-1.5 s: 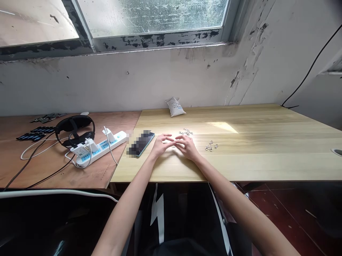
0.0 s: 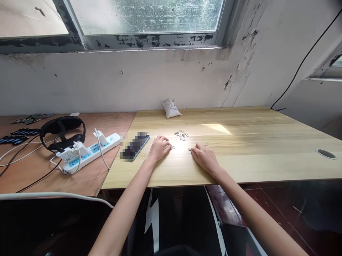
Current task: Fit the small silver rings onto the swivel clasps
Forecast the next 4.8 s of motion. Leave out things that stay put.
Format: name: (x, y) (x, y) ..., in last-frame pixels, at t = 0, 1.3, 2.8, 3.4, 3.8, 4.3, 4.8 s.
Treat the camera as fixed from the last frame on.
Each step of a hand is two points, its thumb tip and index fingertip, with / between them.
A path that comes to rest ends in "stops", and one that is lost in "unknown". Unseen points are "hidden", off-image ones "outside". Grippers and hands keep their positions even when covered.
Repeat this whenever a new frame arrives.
silver swivel clasp: (190, 150) (175, 144) (170, 145) (170, 147) (171, 147) stops
right hand: (193, 151)/(194, 154) (176, 145)/(176, 148) (172, 147)/(172, 148) (172, 147)/(172, 148) (173, 147)/(173, 148) (171, 148)/(172, 146) (171, 146)/(170, 147)

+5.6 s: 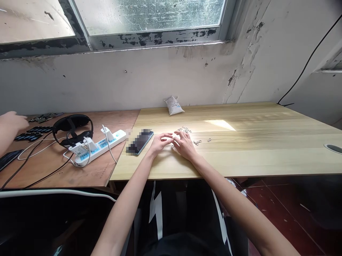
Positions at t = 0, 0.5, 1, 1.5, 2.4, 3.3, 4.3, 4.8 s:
silver swivel clasp: hidden hidden hidden hidden hidden (187, 142) (182, 141) (179, 145)
left hand: (174, 140)/(173, 139) (173, 141)/(173, 141) (171, 141)/(172, 143) (174, 144)/(174, 143) (180, 141)/(180, 143) (178, 140)/(178, 141) (178, 141)/(178, 142) (174, 139)/(174, 141)
right hand: (173, 142)/(172, 140) (179, 137)/(177, 140) (177, 138)/(176, 141) (194, 131)/(191, 129) (193, 140)/(194, 144) (189, 142)/(188, 144) (184, 141)/(182, 143) (178, 146)/(180, 148)

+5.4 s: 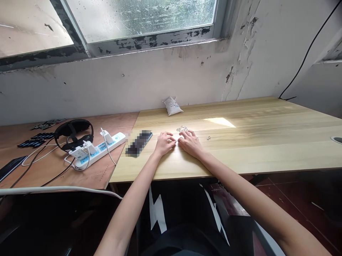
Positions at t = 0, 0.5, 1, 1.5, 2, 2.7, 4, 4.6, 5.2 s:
right hand: (180, 141)/(179, 142) (180, 140)/(181, 142) (179, 141)/(179, 141) (178, 141)/(176, 140) (178, 141)/(179, 142) (197, 134)/(195, 133) (210, 141)/(208, 138) (182, 141)/(184, 144) (183, 140)/(182, 141)

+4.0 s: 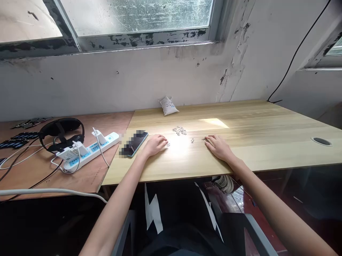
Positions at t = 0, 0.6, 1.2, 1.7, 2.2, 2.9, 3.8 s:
right hand: (205, 142)/(203, 138) (178, 141)/(180, 144) (179, 141)/(178, 141) (178, 144)/(178, 146) unknown

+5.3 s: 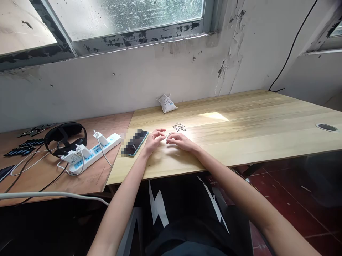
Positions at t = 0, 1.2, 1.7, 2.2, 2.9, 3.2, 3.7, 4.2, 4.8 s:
left hand: (166, 136)/(165, 139) (171, 141)/(172, 139) (171, 137)/(172, 139) (172, 138)/(172, 137) (175, 139)/(173, 138) (175, 140)/(170, 138) (173, 137)/(171, 134) (173, 136)/(172, 134) (173, 134)/(171, 133)
right hand: (168, 140)/(167, 144) (182, 133)/(182, 135) (171, 134)/(173, 137) (174, 134)/(174, 136) stops

